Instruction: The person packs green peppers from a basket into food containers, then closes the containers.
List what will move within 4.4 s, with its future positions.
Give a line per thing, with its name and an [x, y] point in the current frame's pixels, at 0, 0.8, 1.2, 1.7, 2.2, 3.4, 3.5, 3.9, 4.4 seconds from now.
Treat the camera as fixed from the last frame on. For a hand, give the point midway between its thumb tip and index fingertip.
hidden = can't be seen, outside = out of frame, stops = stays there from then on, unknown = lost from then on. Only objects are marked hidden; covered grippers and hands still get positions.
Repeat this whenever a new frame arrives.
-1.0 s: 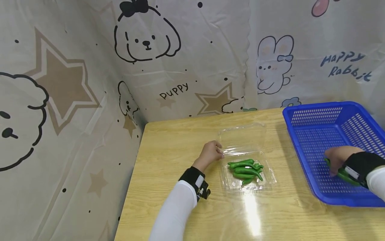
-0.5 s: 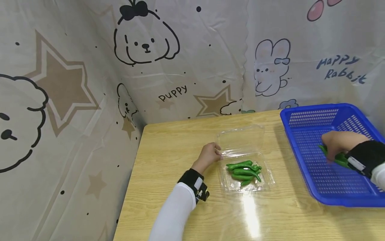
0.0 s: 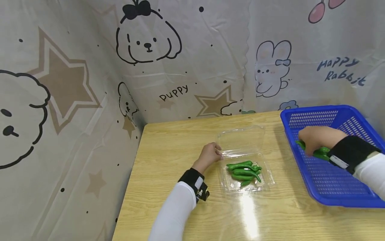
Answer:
handful of green peppers: [309, 159] [261, 158] [252, 165] [243, 177] [241, 180] stops

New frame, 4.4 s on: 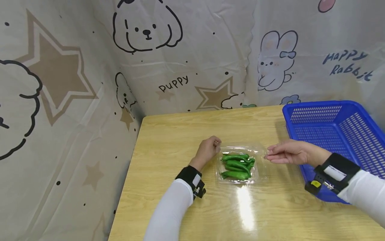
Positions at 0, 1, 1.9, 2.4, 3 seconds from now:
left hand: [215, 143] [205, 164] [213, 173] [217, 176] [215, 178]
right hand: [262, 149] [263, 161] [262, 167] [260, 170] [257, 172]

